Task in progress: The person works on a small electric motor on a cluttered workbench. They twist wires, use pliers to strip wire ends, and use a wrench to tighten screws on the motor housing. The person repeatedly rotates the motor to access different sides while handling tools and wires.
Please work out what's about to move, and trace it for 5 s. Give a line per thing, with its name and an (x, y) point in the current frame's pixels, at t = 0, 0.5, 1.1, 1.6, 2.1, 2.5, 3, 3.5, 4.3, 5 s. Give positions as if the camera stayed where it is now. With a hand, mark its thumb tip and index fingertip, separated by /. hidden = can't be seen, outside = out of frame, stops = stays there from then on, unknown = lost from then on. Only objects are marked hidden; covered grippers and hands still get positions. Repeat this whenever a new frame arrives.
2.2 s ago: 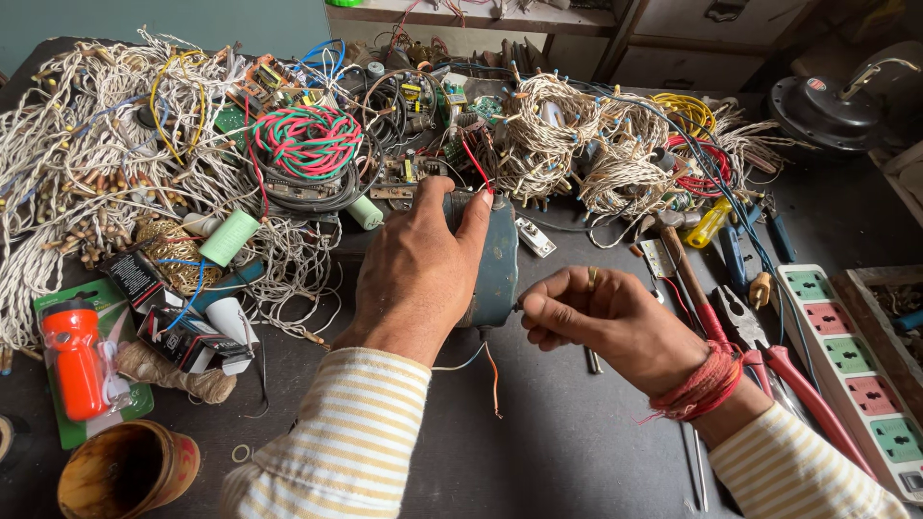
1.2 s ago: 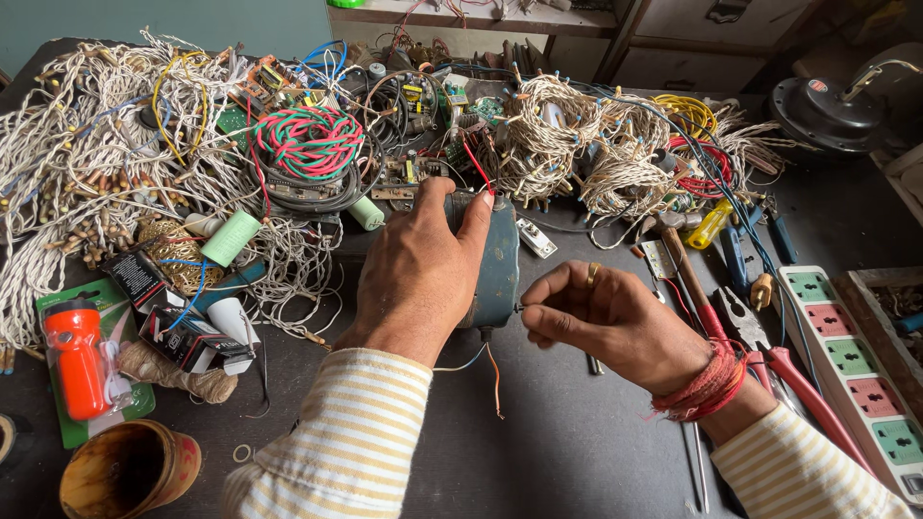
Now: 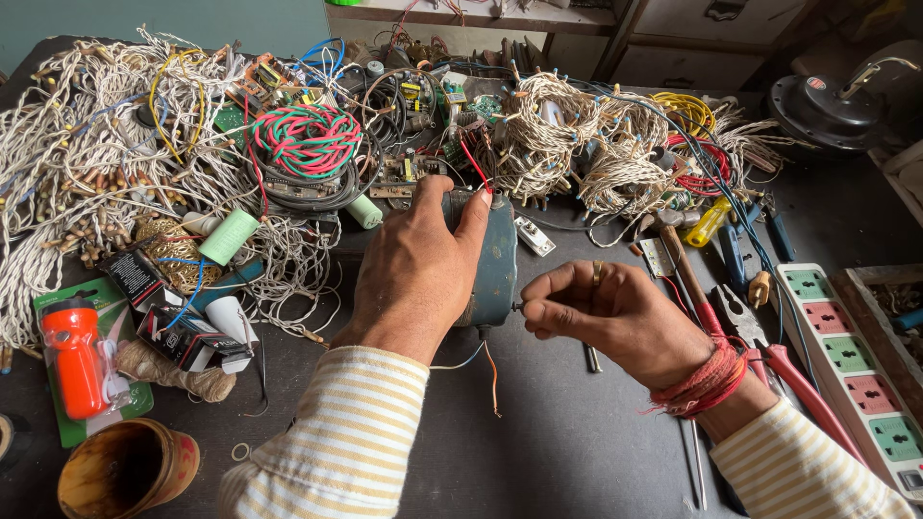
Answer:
small metal nut: (518, 306) (518, 305) (518, 305) (520, 306) (520, 306) (552, 299) (570, 332) (567, 332) stops
right hand: (544, 312)/(530, 304) (543, 309)/(529, 305) (540, 310)/(527, 306) (543, 308)/(528, 303) (541, 317)/(530, 303) (570, 303)/(566, 294) (573, 338)/(583, 328) (538, 313)/(520, 290) (587, 323)/(587, 311) (652, 359)/(689, 365)

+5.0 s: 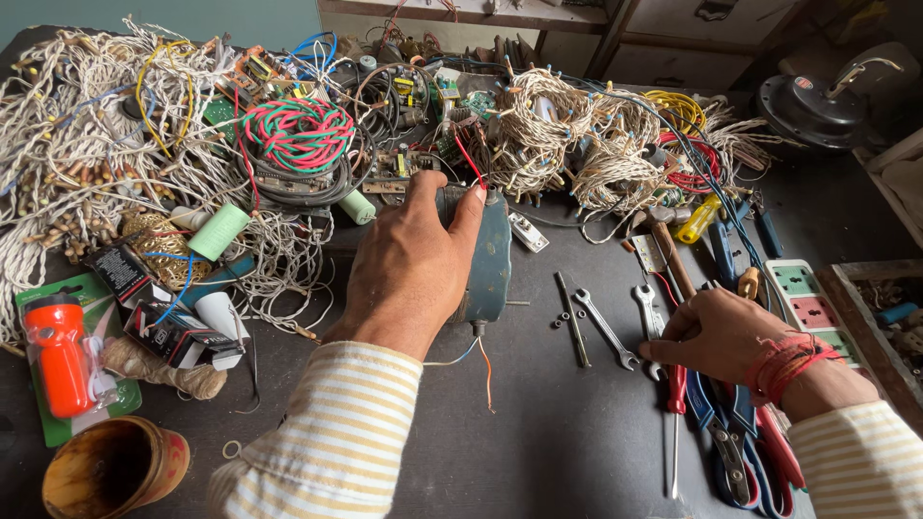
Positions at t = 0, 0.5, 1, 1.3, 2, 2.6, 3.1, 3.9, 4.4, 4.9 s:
larger steel wrench: (650, 329) (637, 286) (579, 294) (622, 275) (633, 265) (559, 290) (621, 268) (610, 262) (599, 267) (552, 296)
left hand: (480, 193)/(439, 187) (480, 189)/(434, 182) (488, 193)/(428, 187) (485, 189)/(424, 185) (483, 192)/(420, 196) (482, 189)/(422, 190) (481, 188)/(415, 189) (475, 192)/(410, 199) (471, 197)/(407, 202) (529, 270)/(400, 179)
right hand: (641, 353)/(677, 358) (630, 307)/(643, 308) (590, 342)/(590, 330) (621, 323)/(627, 308) (630, 311)/(635, 303) (583, 335)/(588, 315) (628, 311)/(640, 289) (623, 307)/(623, 287) (613, 295)/(607, 295) (575, 322)/(537, 332)

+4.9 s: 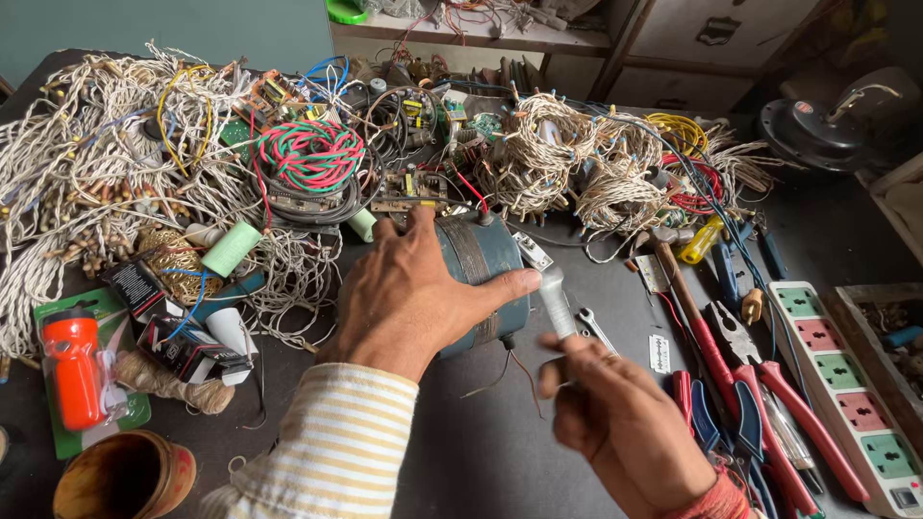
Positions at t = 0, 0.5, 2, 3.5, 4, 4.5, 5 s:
larger steel wrench: (560, 314) (544, 319) (578, 324) stops
red-handled hammer: (701, 329) (701, 329) (719, 277) (732, 308) stops
left hand: (537, 288)/(412, 197) (537, 287)/(412, 198) (535, 280)/(416, 197) (529, 277)/(417, 229) (526, 292)/(410, 216) (511, 328)/(444, 209) (505, 365)/(455, 226)
right hand: (581, 340)/(544, 349) (559, 359)/(533, 377) (728, 296)/(749, 294) (443, 377)/(424, 393) (606, 488)/(590, 461) (621, 359)/(657, 376) (550, 308)/(536, 309)

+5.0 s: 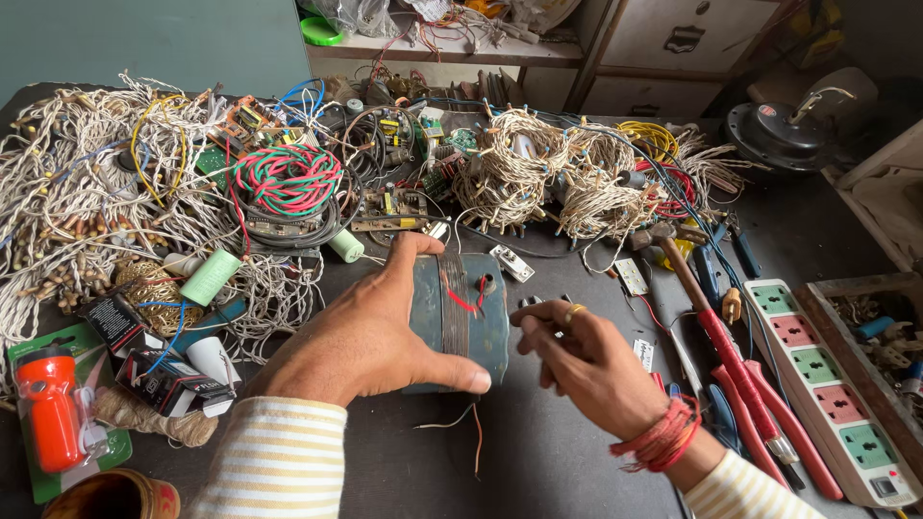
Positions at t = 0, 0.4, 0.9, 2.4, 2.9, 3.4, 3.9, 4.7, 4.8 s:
blue-grey electric motor: (454, 320) (454, 330) (449, 314) (482, 313) stops
smaller steel wrench: (589, 354) (589, 354) (589, 354) (589, 354) (590, 342) (623, 329) hidden hidden hidden
left hand: (485, 388)/(431, 251) (479, 406)/(438, 255) (481, 372)/(418, 236) (476, 387)/(449, 253) (469, 388)/(446, 253) (478, 387)/(446, 259) stops
right hand: (530, 326)/(518, 327) (515, 310)/(493, 305) (538, 305)/(527, 290) (586, 348)/(594, 334) (591, 362)/(618, 347) (599, 348)/(593, 343) (566, 368)/(596, 365) (711, 298)/(697, 263) (644, 297)/(643, 259)

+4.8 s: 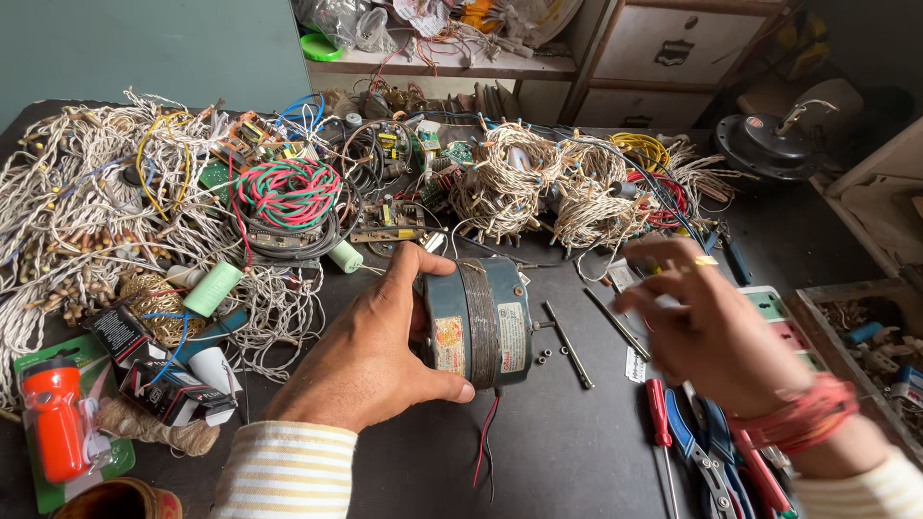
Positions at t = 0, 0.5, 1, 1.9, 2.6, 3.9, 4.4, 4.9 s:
smaller steel wrench: hidden (584, 285) (555, 285) (544, 279) (543, 397) stops
left hand: (473, 393)/(442, 265) (470, 393)/(438, 264) (463, 394)/(438, 263) (486, 392)/(453, 247) (484, 365)/(441, 240) (478, 389)/(454, 249) stops
right hand: (634, 303)/(633, 265) (583, 272)/(579, 280) (553, 270)/(550, 268) (532, 276)/(545, 285) (530, 420)/(520, 377) (576, 306)/(558, 332) (549, 320)/(536, 326) (556, 334)/(546, 321)

